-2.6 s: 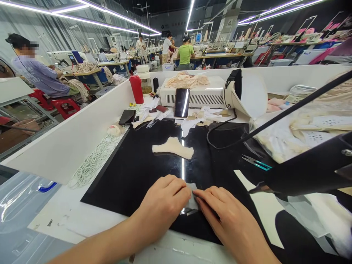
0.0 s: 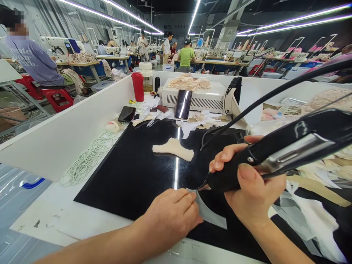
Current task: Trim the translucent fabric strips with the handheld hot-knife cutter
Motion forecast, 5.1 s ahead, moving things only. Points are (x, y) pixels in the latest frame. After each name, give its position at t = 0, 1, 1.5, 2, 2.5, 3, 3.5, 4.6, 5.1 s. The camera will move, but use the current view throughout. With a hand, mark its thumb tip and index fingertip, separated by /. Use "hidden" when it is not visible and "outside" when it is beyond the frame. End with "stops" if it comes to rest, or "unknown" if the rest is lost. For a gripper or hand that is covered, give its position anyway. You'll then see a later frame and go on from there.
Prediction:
black hot-knife cutter: (278, 150) (272, 149) (262, 147) outside outside outside outside (246, 163) (236, 163)
translucent fabric strip: (202, 208) (202, 208) (202, 209) (201, 208) (202, 206) (203, 206) (202, 206) (182, 217) (182, 217)
left hand: (203, 216)/(196, 209) (203, 216)/(197, 207) (204, 218)/(195, 207) (210, 236)/(202, 211) (206, 231)/(200, 208) (206, 231)/(201, 209) (206, 230)/(200, 209) (165, 209)/(170, 203) (158, 201)/(170, 200)
right hand: (236, 160)/(246, 142) (225, 155)/(238, 138) (220, 154)/(232, 137) (325, 201)/(322, 163) (319, 201)/(321, 167) (307, 202)/(315, 169) (319, 215)/(321, 179) (200, 189)/(213, 157) (192, 184)/(203, 157)

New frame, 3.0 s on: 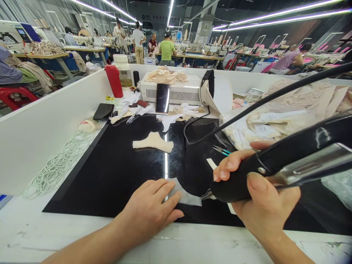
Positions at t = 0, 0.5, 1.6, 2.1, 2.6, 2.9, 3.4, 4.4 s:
black hot-knife cutter: (289, 161) (290, 169) (194, 153) (184, 155) (182, 167) (183, 165) (221, 156) (206, 157)
translucent fabric strip: (180, 192) (180, 192) (160, 205) (160, 205) (160, 205) (160, 205) (160, 205) (170, 200)
left hand: (184, 213)/(180, 195) (183, 212)/(180, 195) (148, 202)/(152, 195) (139, 196)/(151, 193) (139, 196)/(151, 194) (138, 197)/(152, 195) (145, 199)/(160, 202) (160, 218)/(177, 189)
right hand: (246, 171)/(254, 145) (252, 180)/(257, 152) (162, 175)/(177, 145) (157, 172)/(169, 147) (156, 186)/(170, 153) (155, 185)/(168, 155) (199, 163)/(213, 137) (180, 162)/(196, 141)

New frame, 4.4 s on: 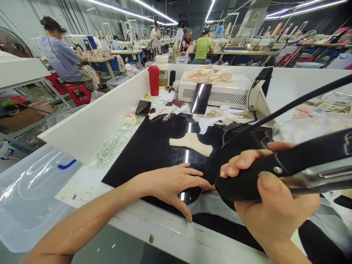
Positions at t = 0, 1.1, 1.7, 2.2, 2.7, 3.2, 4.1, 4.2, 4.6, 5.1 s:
black hot-knife cutter: (294, 169) (288, 184) outside (340, 156) (347, 165) (350, 177) outside outside outside outside
translucent fabric strip: (211, 205) (209, 208) (201, 186) (202, 195) (202, 196) (202, 197) (208, 189) (208, 187) (214, 194) (214, 194)
left hand: (194, 219)/(216, 195) (196, 222)/(210, 199) (183, 163)/(189, 168) (209, 221)/(211, 185) (206, 222)/(214, 187) (206, 223)/(217, 187) (204, 212)/(211, 191) (202, 208)/(208, 196) (209, 214)/(211, 211) (206, 216)/(213, 213)
right hand: (251, 168)/(271, 147) (267, 193)/(270, 155) (300, 176)/(310, 147) (266, 163)/(282, 142) (274, 168)/(288, 147) (283, 184)/(289, 157) (305, 199)/(310, 163) (308, 190)/(322, 160) (314, 166)/(340, 144) (297, 191)/(304, 157)

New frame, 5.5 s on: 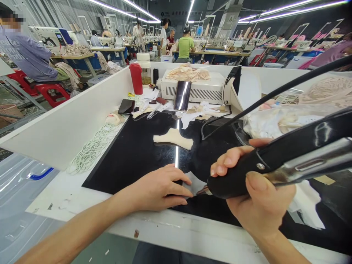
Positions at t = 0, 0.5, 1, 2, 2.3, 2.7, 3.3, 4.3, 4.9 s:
black hot-knife cutter: (287, 158) (288, 154) (283, 162) (310, 168) (315, 167) (327, 165) (339, 170) outside outside
translucent fabric strip: (193, 183) (193, 185) (195, 186) (195, 191) (196, 190) (197, 191) (197, 191) (197, 191) (191, 190)
left hand: (188, 204)/(193, 200) (182, 204)/(194, 196) (183, 207)/(197, 198) (190, 215)/(200, 202) (191, 216)/(201, 205) (189, 216)/(200, 206) (189, 216)/(198, 206) (187, 214)/(197, 205) (183, 185)/(191, 178)
right hand: (245, 172)/(253, 144) (249, 168)/(260, 142) (238, 173)/(249, 148) (279, 172)/(287, 146) (273, 177)/(280, 149) (277, 174)/(286, 147) (288, 174)/(298, 148) (297, 174)/(304, 148) (283, 169)/(293, 144)

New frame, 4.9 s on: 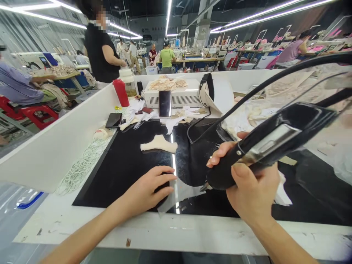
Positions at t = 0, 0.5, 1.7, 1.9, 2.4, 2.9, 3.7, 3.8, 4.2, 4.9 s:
black hot-knife cutter: (268, 147) (267, 129) stops
translucent fabric strip: (179, 192) (181, 191) (162, 144) stops
left hand: (172, 189)/(179, 181) (176, 185)/(176, 186) (158, 140)/(160, 136) (158, 142)/(161, 136) (169, 154)/(173, 153) (222, 191)/(221, 189) (220, 195)/(220, 193) (221, 195)/(221, 192) (226, 199)/(227, 194) (225, 199)/(225, 193)
right hand: (229, 160)/(240, 139) (210, 187)/(211, 174) (165, 146)/(167, 140) (164, 147)/(165, 140) (200, 191)/(194, 196) (230, 189)/(225, 190) (239, 192)/(232, 197) (237, 191)/(230, 195) (238, 191)/(232, 198) (240, 188)/(237, 195)

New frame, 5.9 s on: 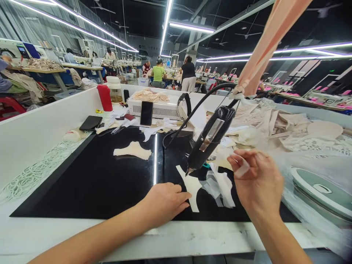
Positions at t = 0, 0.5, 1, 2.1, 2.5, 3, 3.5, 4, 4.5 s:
translucent fabric strip: (241, 166) (188, 203) (159, 202) (141, 208) (150, 192) (152, 190) (155, 190) (146, 185) (146, 185)
translucent fabric strip: hidden hidden hidden hidden (211, 184) (212, 182) (218, 185) (206, 209) (179, 211)
left hand: (185, 205)/(189, 197) (188, 187)/(185, 194) (160, 188)/(153, 190) (151, 184)/(146, 189) (145, 193)/(148, 195) (145, 191)/(152, 192) (147, 194)/(155, 197) (166, 205)/(173, 199) (178, 209)/(179, 209)
right hand: (250, 152)/(246, 156) (199, 194)/(194, 196) (173, 198)/(172, 203) (158, 199)/(154, 203) (159, 194)/(153, 199) (210, 195)/(206, 188) (224, 185)/(220, 186) (207, 198)/(203, 205) (181, 209)/(179, 217)

